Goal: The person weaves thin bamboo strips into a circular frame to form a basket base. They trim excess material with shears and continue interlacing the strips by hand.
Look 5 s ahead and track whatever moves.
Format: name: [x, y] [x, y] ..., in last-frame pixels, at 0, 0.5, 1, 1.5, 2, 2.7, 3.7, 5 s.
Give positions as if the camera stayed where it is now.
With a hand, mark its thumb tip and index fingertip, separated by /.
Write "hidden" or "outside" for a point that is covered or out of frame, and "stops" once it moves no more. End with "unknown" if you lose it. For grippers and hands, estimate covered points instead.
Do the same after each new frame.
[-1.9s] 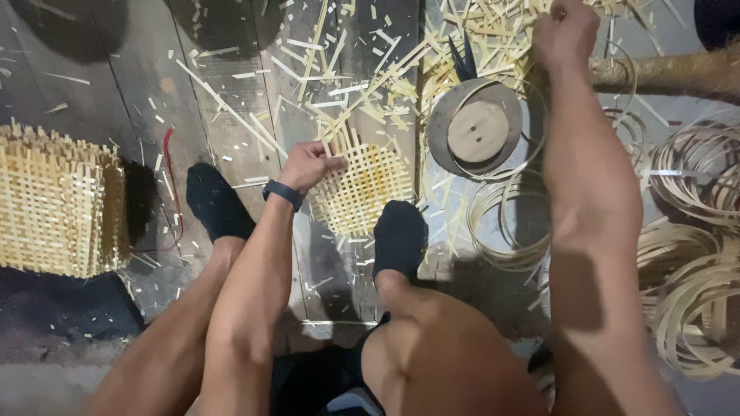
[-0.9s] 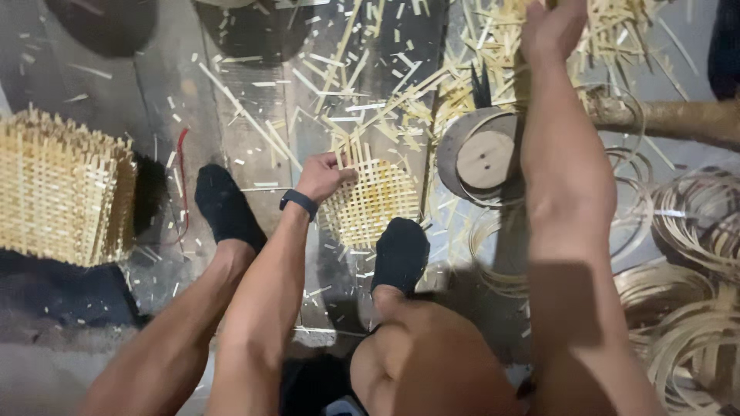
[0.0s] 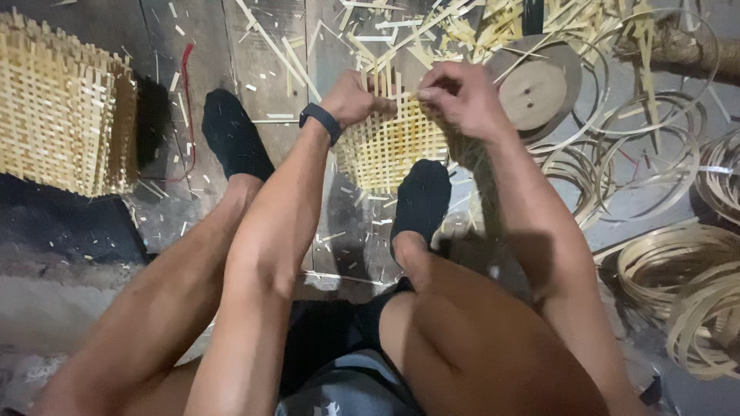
thin bamboo strip: [412, 95] [418, 84] [413, 67] [408, 69] [410, 67] [408, 77] [405, 85] [399, 85]
right hand: [425, 89]/[430, 87] [421, 81]/[423, 78] [413, 80]/[414, 80] [408, 77]/[409, 79] [410, 76]/[413, 74] [410, 89]/[414, 79] [408, 98]/[407, 77] [409, 87]/[404, 76]

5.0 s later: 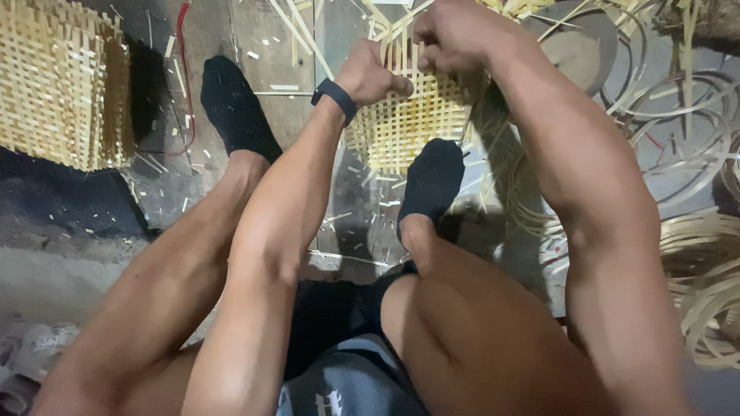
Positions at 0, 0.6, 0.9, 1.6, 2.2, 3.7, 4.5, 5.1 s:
round woven bamboo mat: [410, 120] [407, 121] [415, 88] [404, 122] [400, 101] [394, 105] stops
left hand: [410, 90]/[408, 73] [413, 68]/[410, 67] [386, 30]/[387, 34] [368, 67]/[360, 5] [376, 63]/[377, 48] [380, 62]/[377, 53] [378, 68]/[380, 55] [377, 69]/[374, 58]
right hand: [426, 60]/[420, 47] [458, 30]/[455, 22] [487, 94]/[506, 71] [431, 79]/[432, 74] outside [398, 26]/[405, 27] [391, 30]/[402, 28] [388, 40]/[394, 34]

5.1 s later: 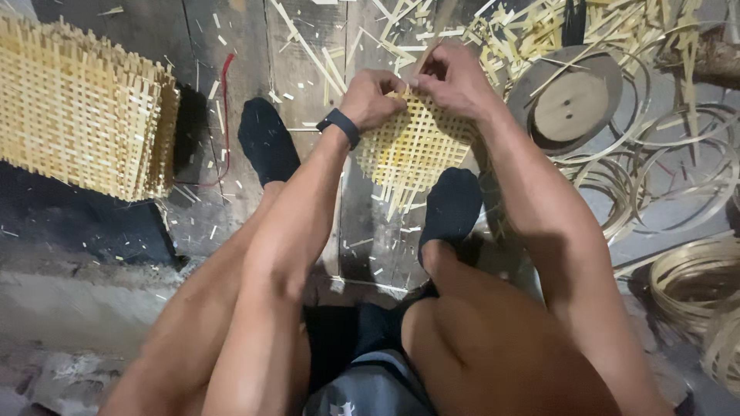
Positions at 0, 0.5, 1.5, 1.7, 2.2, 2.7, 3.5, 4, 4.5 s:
thin bamboo strip: [427, 57] [438, 48] [420, 42] [412, 52] [427, 56] [418, 48] [417, 34] [412, 25] [412, 25]
left hand: [401, 104]/[398, 94] [401, 98]/[390, 86] [394, 106]/[396, 90] [392, 110]/[393, 85] [393, 110]/[387, 87] [394, 108]/[394, 88] [398, 91]/[392, 92] [394, 86]/[390, 89] [398, 94]/[397, 89]
right hand: [412, 79]/[418, 74] [414, 81]/[416, 78] [410, 75]/[414, 70] [407, 94]/[415, 71] [407, 95]/[413, 80] [403, 79]/[404, 72] [408, 64]/[415, 55] unknown

